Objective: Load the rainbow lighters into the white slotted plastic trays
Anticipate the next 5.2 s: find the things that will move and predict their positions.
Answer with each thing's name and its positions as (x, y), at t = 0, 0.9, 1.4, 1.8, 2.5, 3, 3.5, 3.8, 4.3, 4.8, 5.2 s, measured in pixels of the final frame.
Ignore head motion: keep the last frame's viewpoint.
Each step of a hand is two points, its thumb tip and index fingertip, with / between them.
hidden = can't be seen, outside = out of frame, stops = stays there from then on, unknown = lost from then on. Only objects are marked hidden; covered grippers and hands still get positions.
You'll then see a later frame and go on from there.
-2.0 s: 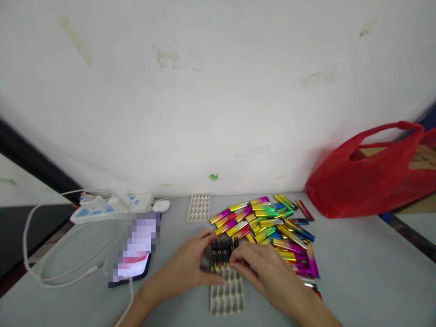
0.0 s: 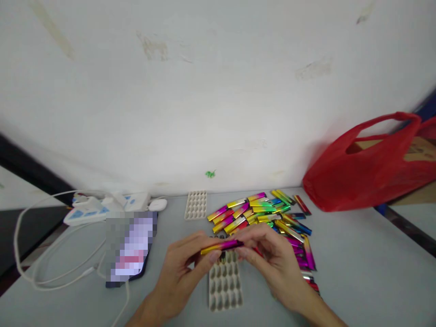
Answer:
magenta and gold lighter: (221, 247) (226, 241) (225, 253) (257, 239) (247, 252) (247, 252) (240, 247) (234, 255) (229, 255) stops
left hand: (220, 251)/(227, 247) (216, 254)/(223, 240) (219, 261)/(221, 246) (208, 254)/(219, 249) (205, 248)/(213, 240) (204, 247)/(211, 240) (205, 245)/(210, 238) (204, 244)/(211, 239) (207, 243)/(214, 233) (206, 240)/(211, 230) (206, 239)/(211, 229)
right hand: (238, 250)/(237, 242) (236, 238)/(231, 224) (231, 250)/(224, 233) (258, 219)/(251, 233) (242, 232)/(246, 262) (243, 231)/(246, 266) (238, 248)/(233, 248) (231, 264)/(228, 257) (230, 263)/(225, 252) (233, 261)/(224, 243) (265, 225)/(260, 218)

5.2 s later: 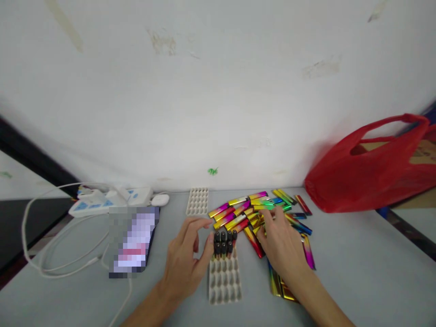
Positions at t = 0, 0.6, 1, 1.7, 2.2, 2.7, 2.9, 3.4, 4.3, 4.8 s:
gold rainbow lighter: hidden hidden (261, 218) (221, 253) (235, 246) (255, 238) (256, 241) (257, 241) (247, 249) (246, 248)
left hand: (208, 234)/(213, 225) (205, 234)/(209, 223) (200, 234)/(204, 225) (218, 239)/(214, 220) (204, 240)/(214, 229) (189, 217)/(197, 211) (192, 227)/(197, 211) (207, 231)/(202, 211) (213, 235)/(210, 215) (215, 233)/(210, 216)
right hand: (266, 223)/(261, 216) (274, 221)/(263, 218) (258, 217)/(258, 215) (230, 266)/(230, 263) (233, 258)/(231, 228) (248, 229)/(245, 243) (254, 224)/(253, 250) (256, 220)/(259, 253) (241, 233)/(250, 262) (243, 233)/(249, 262)

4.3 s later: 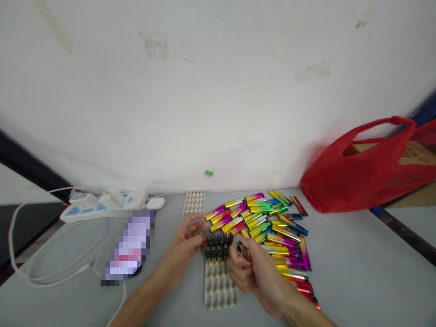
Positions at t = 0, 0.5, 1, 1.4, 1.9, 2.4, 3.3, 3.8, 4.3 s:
gold rainbow lighter: (242, 252) (241, 251) (242, 249) (241, 250) (241, 252) (249, 240) (234, 250) stops
left hand: (209, 238)/(205, 218) (211, 236)/(206, 219) (209, 234)/(207, 219) (208, 234)/(207, 221) (208, 233)/(207, 221) (209, 232)/(207, 221) (209, 231)/(208, 223) stops
right hand: (236, 236)/(245, 264) (237, 235)/(245, 264) (238, 231)/(245, 264) (237, 234)/(245, 264) (236, 235)/(244, 266) (253, 225)/(239, 238) (229, 260)/(231, 254) (230, 262)/(234, 258) (236, 259)/(238, 251)

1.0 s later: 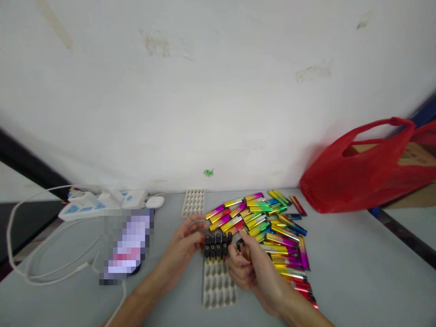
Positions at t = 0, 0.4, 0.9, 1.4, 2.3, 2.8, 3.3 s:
gold rainbow lighter: (241, 249) (241, 250) (240, 251) (248, 240) (233, 250) stops
right hand: (238, 230)/(244, 264) (236, 234)/(244, 264) (235, 234)/(243, 265) (252, 225)/(238, 238) (229, 260)/(231, 253) (229, 262)/(233, 258) (235, 259)/(237, 251)

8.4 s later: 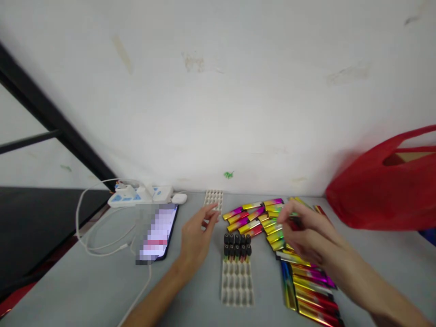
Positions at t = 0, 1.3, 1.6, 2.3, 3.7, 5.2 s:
white slotted plastic tray: (237, 278) (238, 278) (240, 270) (243, 259) stops
magenta and gold lighter: (243, 251) (243, 252) (246, 245) (247, 237) stops
gold rainbow lighter: (249, 251) (249, 252) (251, 245) (252, 237) stops
red and gold lighter: (294, 221) (279, 237) (279, 238) (270, 244) (268, 249) (269, 248)
left hand: (218, 214)/(218, 206) (237, 282)/(217, 292) (240, 271)/(219, 284) (234, 254)/(220, 257) (228, 228)/(226, 235) (224, 227)/(223, 233)
right hand: (284, 238)/(277, 231) (275, 221)/(279, 249) (274, 220)/(278, 249) (265, 227)/(274, 257) (263, 232)/(272, 263) (263, 231)/(271, 259)

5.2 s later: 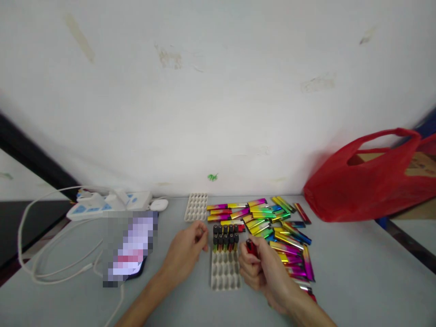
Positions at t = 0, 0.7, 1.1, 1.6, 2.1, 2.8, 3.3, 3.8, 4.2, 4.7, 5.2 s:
red and gold lighter: (252, 251) (253, 243) (237, 260) (224, 261) (218, 256) (216, 254) stops
gold rainbow lighter: hidden hidden hidden (272, 257) (272, 257) (272, 257) (271, 256) (258, 249) (251, 229) (258, 243) (247, 248)
left hand: (208, 232)/(207, 239) (202, 235)/(197, 243) (207, 227)/(206, 236) (203, 223)/(209, 220) (207, 223)/(212, 222) (206, 222)/(200, 235) (199, 220)/(199, 209) (202, 222)/(195, 241) (205, 227)/(206, 233) (207, 231)/(209, 230) (208, 232)/(210, 230)
right hand: (246, 235)/(254, 262) (255, 233)/(241, 238) (232, 268)/(224, 256) (220, 273)/(213, 259) (217, 264)/(211, 253) (216, 262)/(203, 246) (264, 256)/(259, 247) (252, 247)/(249, 251) (244, 221)/(245, 227) (258, 223)/(261, 259) (246, 230)/(250, 264)

